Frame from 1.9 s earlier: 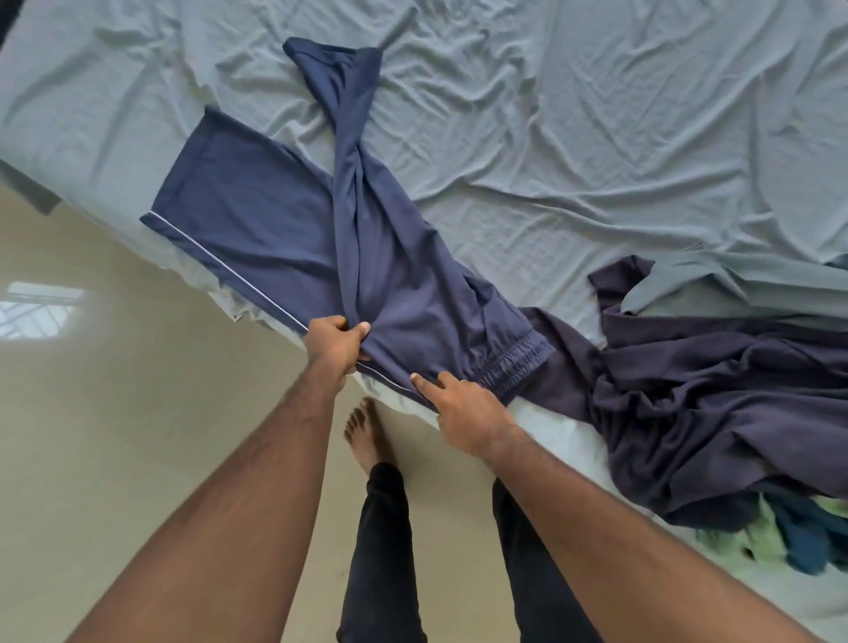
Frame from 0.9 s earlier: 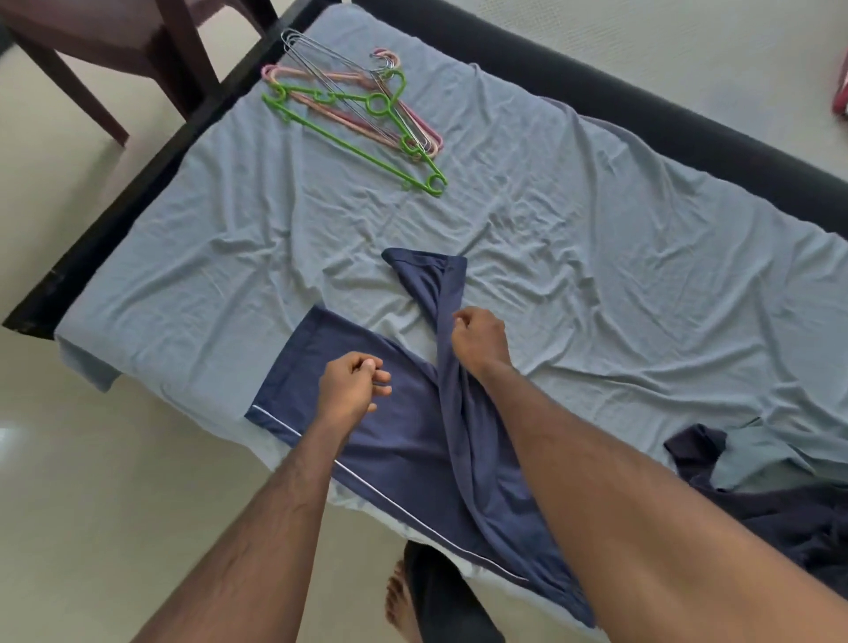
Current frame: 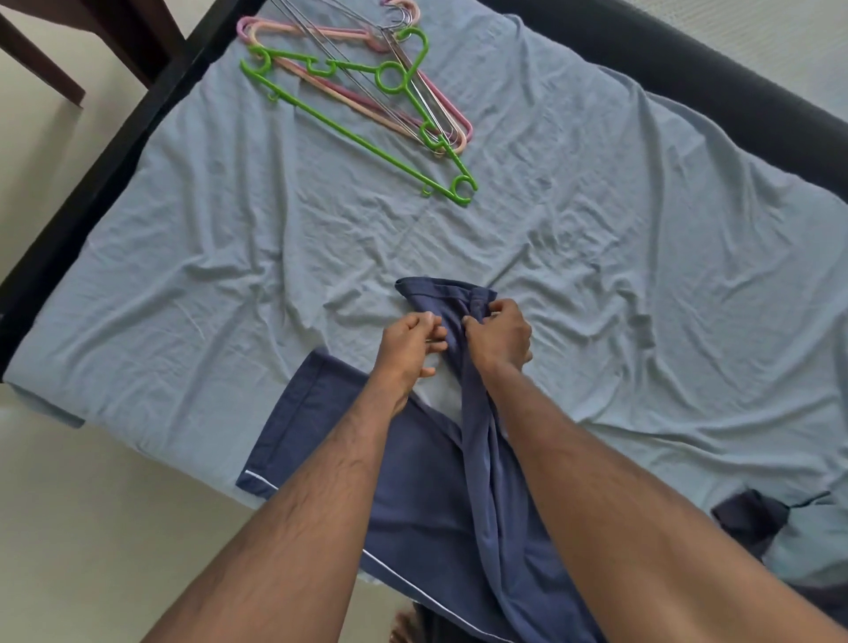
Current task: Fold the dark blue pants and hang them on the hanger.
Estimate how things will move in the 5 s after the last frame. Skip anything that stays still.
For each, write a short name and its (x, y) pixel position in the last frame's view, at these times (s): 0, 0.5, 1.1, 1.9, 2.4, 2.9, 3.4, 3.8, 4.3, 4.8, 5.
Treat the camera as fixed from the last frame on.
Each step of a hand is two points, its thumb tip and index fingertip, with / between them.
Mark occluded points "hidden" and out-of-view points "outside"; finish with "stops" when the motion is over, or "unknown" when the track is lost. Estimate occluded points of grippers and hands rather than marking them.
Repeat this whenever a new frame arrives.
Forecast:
dark blue pants: (477, 510) (470, 508) (469, 520) (468, 501) (462, 493) (456, 507) (450, 493) (454, 502) (451, 496) (458, 505) (446, 487)
left hand: (428, 313)/(443, 323) (405, 310)/(414, 315) (250, 433)/(262, 447) (327, 529)/(317, 521) (307, 511)/(313, 512) (349, 577)/(323, 590) (507, 636)/(514, 599) outside/(525, 612) (561, 632)/(547, 629) (513, 591)/(510, 569) (440, 547)/(445, 519)
right hand: (469, 315)/(487, 311) (458, 320)/(452, 300) (321, 372)/(324, 355) (427, 593)/(440, 602) (482, 604)/(475, 601) outside outside outside outside/(653, 640) outside/(667, 585) (504, 581)/(571, 509)

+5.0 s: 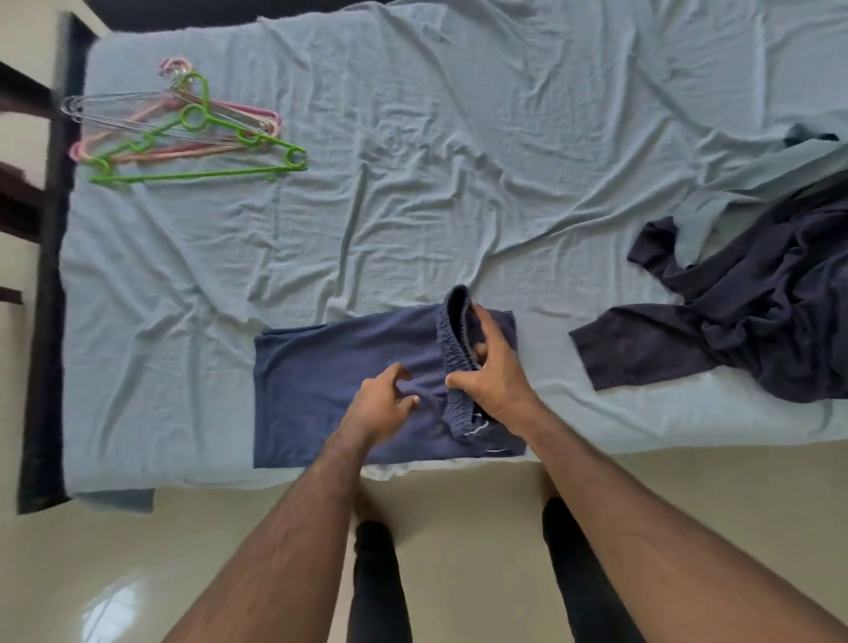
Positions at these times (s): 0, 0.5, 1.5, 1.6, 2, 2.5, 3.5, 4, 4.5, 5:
dark blue pants: (404, 365) (353, 395) (344, 382) (344, 382) (344, 382) (344, 382) (351, 388) (369, 385) (367, 381) (284, 426)
green plastic hanger: (196, 143) (196, 143) (192, 147) (201, 151) (217, 161) (203, 249) (175, 443) (206, 445) (207, 444) (196, 448)
left hand: (413, 399)/(408, 381) (214, 425)/(210, 407) (142, 188)/(140, 195) (144, 180)/(143, 188) (164, 210)/(161, 216) (97, 236)/(56, 229) (13, 457)/(37, 458) (49, 480)/(72, 482) (53, 480)/(78, 481) (42, 483)/(57, 495)
right hand: (447, 379)/(467, 304) (240, 419)/(255, 347) (246, 152)/(240, 152) (261, 141)/(256, 134) (278, 170)/(287, 156) (249, 199)/(251, 203) (258, 493)/(261, 426) (283, 441)/(280, 389) (283, 437)/(262, 385) (211, 492)/(177, 458)

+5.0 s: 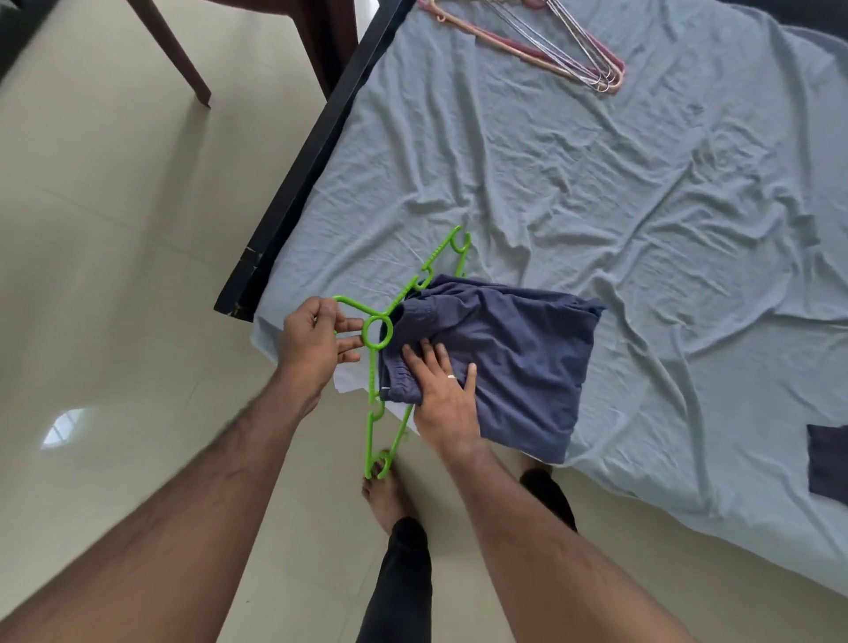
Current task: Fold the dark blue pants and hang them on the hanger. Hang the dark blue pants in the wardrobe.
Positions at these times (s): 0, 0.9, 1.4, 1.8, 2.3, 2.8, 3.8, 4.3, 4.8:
dark blue pants: (493, 365) (479, 355) (466, 346) (456, 347) (459, 357) (428, 307) hidden hidden hidden
green plastic hanger: (401, 339) (412, 352) (441, 357) (497, 337) (532, 333) (493, 254) hidden hidden hidden
left hand: (328, 300)/(343, 320) (362, 316)/(371, 337) (408, 337)/(412, 358) (440, 359)/(436, 352) (449, 389)/(433, 364) (437, 369)/(435, 346) unknown
right hand: (424, 392)/(408, 343) (387, 375)/(381, 335) (451, 409)/(427, 377) (484, 386)/(473, 391) (524, 385)/(514, 386) (484, 319)/(473, 325) unknown

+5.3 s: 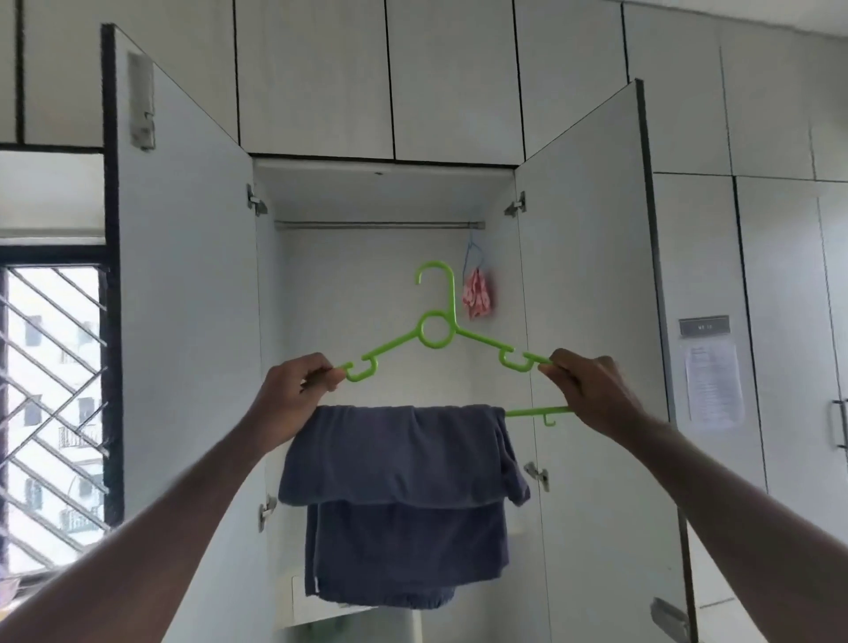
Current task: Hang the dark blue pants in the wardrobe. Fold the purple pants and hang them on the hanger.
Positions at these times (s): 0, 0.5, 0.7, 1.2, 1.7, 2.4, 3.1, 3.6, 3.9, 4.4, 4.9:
dark blue pants: (405, 497) (395, 389) (407, 365) (429, 315) (442, 299) (441, 300) (441, 301) (439, 305) (439, 305) hidden hidden
green plastic hanger: (436, 365) (403, 323) (409, 308) (431, 269) (441, 262) (442, 265) (433, 271) (436, 274) hidden hidden hidden
left hand: (341, 374)/(335, 389) (357, 333)/(350, 332) (383, 329)/(377, 331) (421, 297)/(414, 296) (425, 284)/(419, 285) (429, 286)/(424, 287) (447, 304)/(439, 306) (478, 336)/(469, 340) (523, 411)/(515, 413) outside unknown
right hand: (544, 360)/(561, 380) (477, 321)/(489, 334) (467, 302)/(480, 309) (464, 255)/(475, 256) (470, 246)/(471, 244) (468, 248)/(471, 245) (469, 263)/(478, 255) (504, 326)/(513, 320) (551, 420)/(561, 421) outside unknown

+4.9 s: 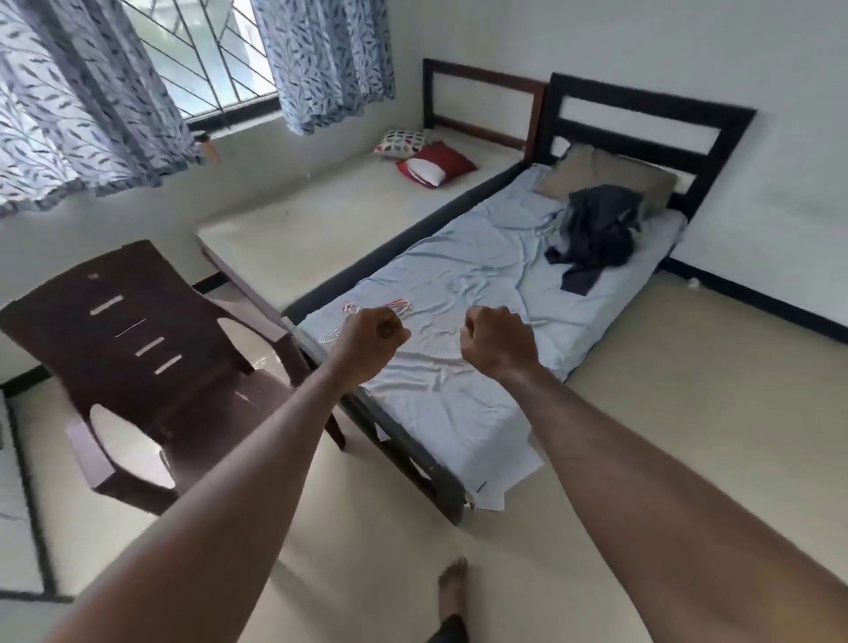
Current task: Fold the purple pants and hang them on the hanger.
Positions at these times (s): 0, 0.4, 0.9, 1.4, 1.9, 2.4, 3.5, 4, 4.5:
purple pants: (596, 232) (596, 232) (596, 232) (596, 232) (596, 232) (596, 232) (602, 209) (593, 223) (606, 239)
left hand: (402, 337)/(397, 344) (516, 259)/(510, 264) (619, 196)/(613, 202) (641, 158)/(637, 162) (630, 141)/(626, 146) (626, 152)/(627, 150) (604, 143)/(609, 156) (591, 171)/(599, 182) (593, 211)/(600, 221)
right hand: (466, 329)/(472, 331) (572, 262)/(575, 272) (676, 192)/(677, 199) (679, 157)/(680, 164) (668, 147)/(669, 151) (651, 166)/(653, 170) (623, 145)/(625, 142) (603, 156)/(603, 156) (632, 166)/(639, 164)

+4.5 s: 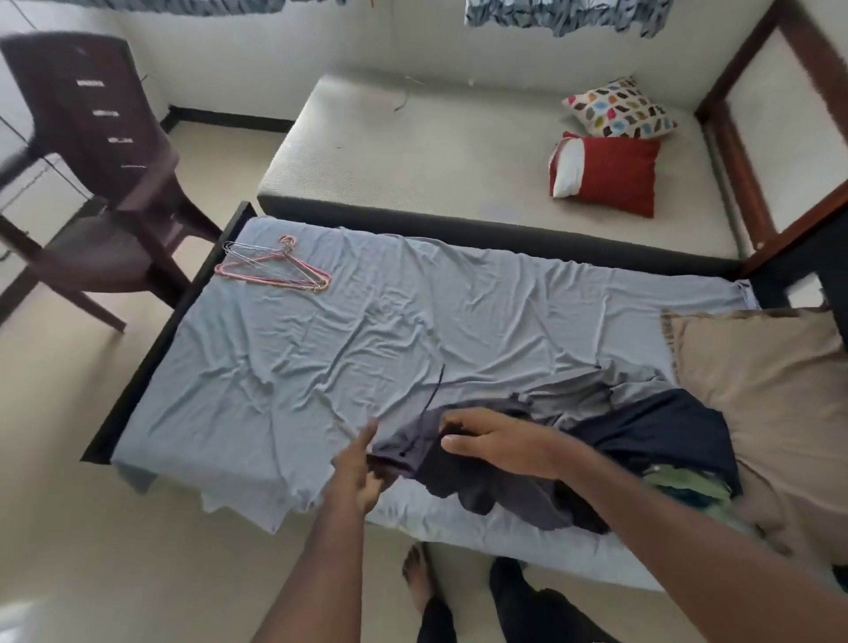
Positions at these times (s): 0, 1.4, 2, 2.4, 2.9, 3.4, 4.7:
purple pants: (477, 471) (366, 250) (237, 287) (181, 270) (55, 126) (328, 340) (402, 389)
left hand: (381, 419)/(393, 443) (59, 48)/(66, 39) outside outside outside (307, 425)/(314, 411) (468, 491)/(462, 488)
right hand: (439, 440)/(442, 452) outside outside outside outside (450, 254)/(439, 255) (529, 405)/(511, 409)

